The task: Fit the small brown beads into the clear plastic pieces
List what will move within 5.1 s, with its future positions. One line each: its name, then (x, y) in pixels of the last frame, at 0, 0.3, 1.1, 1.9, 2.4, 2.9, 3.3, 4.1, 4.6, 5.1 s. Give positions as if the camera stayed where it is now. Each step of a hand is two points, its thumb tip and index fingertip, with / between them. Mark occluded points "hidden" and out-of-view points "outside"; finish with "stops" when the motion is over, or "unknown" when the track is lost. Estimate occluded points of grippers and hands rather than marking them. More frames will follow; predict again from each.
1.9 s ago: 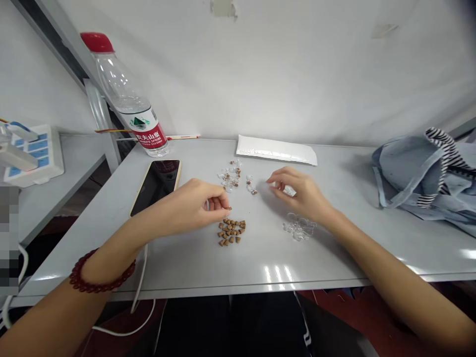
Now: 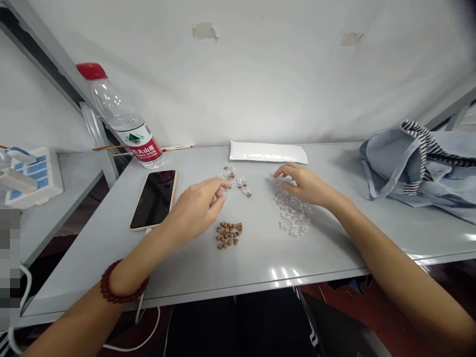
small brown bead: hidden hidden (225, 220) (235, 204) (247, 206) (249, 206) (245, 208) (224, 188) hidden hidden
clear plastic piece: hidden hidden (265, 192) (266, 190) (249, 208) (249, 202) (247, 205) (224, 190) hidden hidden
small brown bead: hidden hidden hidden (207, 241) (207, 241) (207, 241) (207, 241) (207, 241) (214, 235) (219, 219)
left hand: (224, 198)/(228, 190) (216, 223)/(224, 220) (223, 223)/(226, 223) (239, 203)/(237, 205) (246, 204)/(248, 205) (250, 210)/(250, 201) (249, 209)/(250, 204) (221, 191)/(225, 188) (206, 239)/(210, 246) (218, 220)/(216, 225)
right hand: (286, 185)/(275, 181) (286, 185)/(277, 185) (273, 193)/(266, 191) (271, 195)/(262, 195) (256, 216)/(244, 214) (251, 207)/(249, 199) (250, 207)/(249, 199) (283, 177)/(283, 177) (294, 187)/(286, 184) (298, 189)/(291, 184)

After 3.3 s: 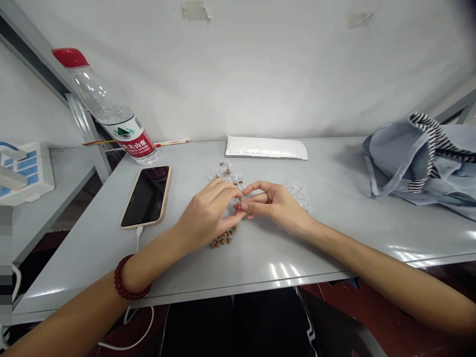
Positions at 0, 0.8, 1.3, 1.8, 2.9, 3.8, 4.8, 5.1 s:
small brown bead: (239, 206) (217, 185) hidden hidden hidden hidden hidden hidden
clear plastic piece: (241, 203) (218, 187) hidden hidden hidden hidden hidden hidden
small brown bead: (199, 240) (199, 240) (206, 233) (211, 217) (216, 209) (242, 210) (241, 212) (234, 206)
clear plastic piece: hidden hidden hidden (289, 179) (274, 179) (245, 209) (242, 212) (239, 210)
left hand: (242, 207)/(244, 202) (214, 189)/(218, 185) (197, 238)/(201, 245) (210, 218)/(209, 223) (214, 210)/(213, 214) (239, 210)/(244, 212) (229, 212)/(244, 224) (222, 201)/(235, 215)
right hand: (243, 206)/(244, 196) (280, 173)/(280, 174) (292, 183)/(284, 180) (296, 186)/(289, 180) (277, 181)/(277, 185) (249, 213)/(246, 215) (246, 213)/(247, 218) (257, 199)/(254, 203)

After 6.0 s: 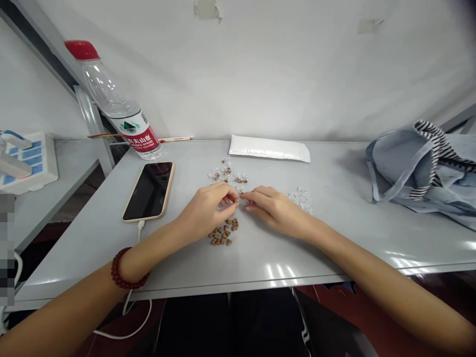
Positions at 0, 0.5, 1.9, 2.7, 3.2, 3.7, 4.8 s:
left hand: (236, 204)/(238, 203) (244, 212)/(246, 203) (199, 171)/(196, 154) (184, 173)/(181, 173) (157, 179)/(144, 167) (211, 220)/(215, 213) (221, 208)/(222, 209)
right hand: (249, 205)/(239, 201) (253, 201)/(238, 196) (271, 177)/(267, 172) (271, 195)/(270, 192) (272, 192)/(270, 190) (272, 196)/(270, 192) (273, 202)/(258, 194)

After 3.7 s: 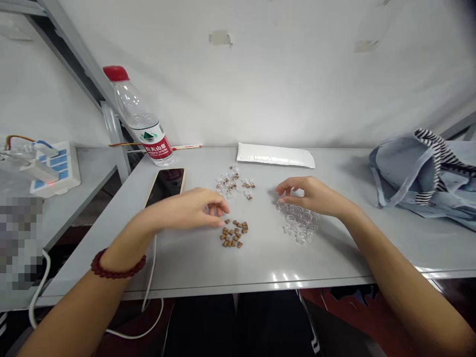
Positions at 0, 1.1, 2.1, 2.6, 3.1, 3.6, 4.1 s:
small brown bead: hidden (231, 208) (240, 212) (240, 211) (252, 209) (255, 212) (254, 213)
clear plastic piece: hidden hidden hidden (249, 230) (256, 206) (255, 211) (257, 213)
left hand: (223, 221)/(225, 216) (231, 210)/(232, 212) (241, 212)/(240, 214) (241, 212)/(240, 214) (252, 211)/(252, 210) (253, 214)/(257, 216) (255, 218)/(252, 214)
right hand: (279, 200)/(277, 196) (280, 205)/(266, 198) (239, 259)/(240, 243) (251, 232)/(250, 230) (262, 204)/(261, 205) (257, 213)/(256, 210) (261, 215)/(256, 213)

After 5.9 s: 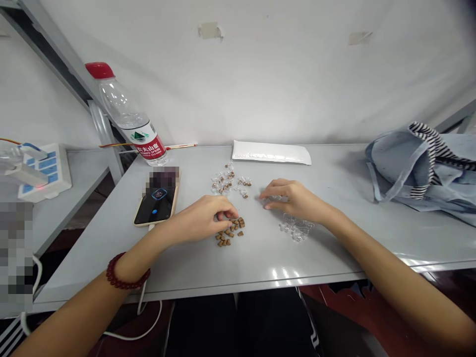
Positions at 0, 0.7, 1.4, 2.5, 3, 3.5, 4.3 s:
small brown bead: (234, 220) (240, 211) (250, 212) (253, 215) hidden hidden hidden
clear plastic piece: (263, 201) (262, 199) (252, 205) (253, 214) (234, 194) hidden hidden
clear plastic piece: hidden hidden hidden hidden (275, 193) (271, 191) (260, 200)
left hand: (231, 220)/(238, 220) (240, 212)/(241, 213) (249, 212)/(250, 215) (252, 216)/(250, 218) (235, 199)/(224, 209) (241, 225)/(242, 222) (238, 217)/(241, 222)
right hand: (266, 205)/(258, 201) (265, 203)/(260, 198) (254, 204)/(255, 204) (253, 213)/(253, 224) (279, 190)/(276, 191) (275, 194)/(268, 195) (263, 202)/(263, 201)

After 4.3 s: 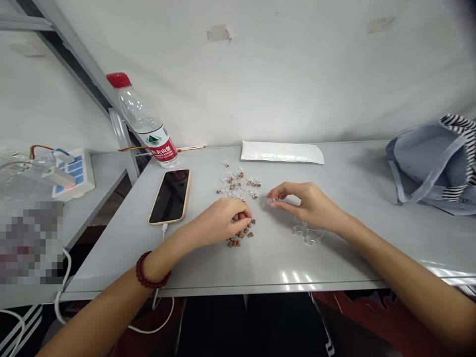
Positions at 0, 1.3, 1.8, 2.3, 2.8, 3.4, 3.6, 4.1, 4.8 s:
small brown bead: (251, 218) (256, 209) (261, 209) (261, 209) (265, 209) (260, 214) (252, 206) hidden hidden
clear plastic piece: (270, 201) (260, 208) (262, 209) (262, 209) (266, 209) (260, 215) (254, 210) (238, 196) hidden
left hand: (248, 219)/(251, 224) (254, 209)/(257, 214) (258, 208)/(261, 208) (258, 210)/(264, 207) (260, 213)/(268, 210) (267, 223)/(265, 214) (259, 215)/(255, 207) (236, 203)/(239, 201) (255, 220)/(260, 227)
right hand: (273, 204)/(273, 202) (264, 214)/(258, 217) (262, 219)/(256, 222) (263, 217)/(255, 218) (265, 211)/(258, 214) (261, 217)/(256, 220) (276, 200)/(270, 200) (318, 190)/(312, 182) (317, 182)/(314, 184)

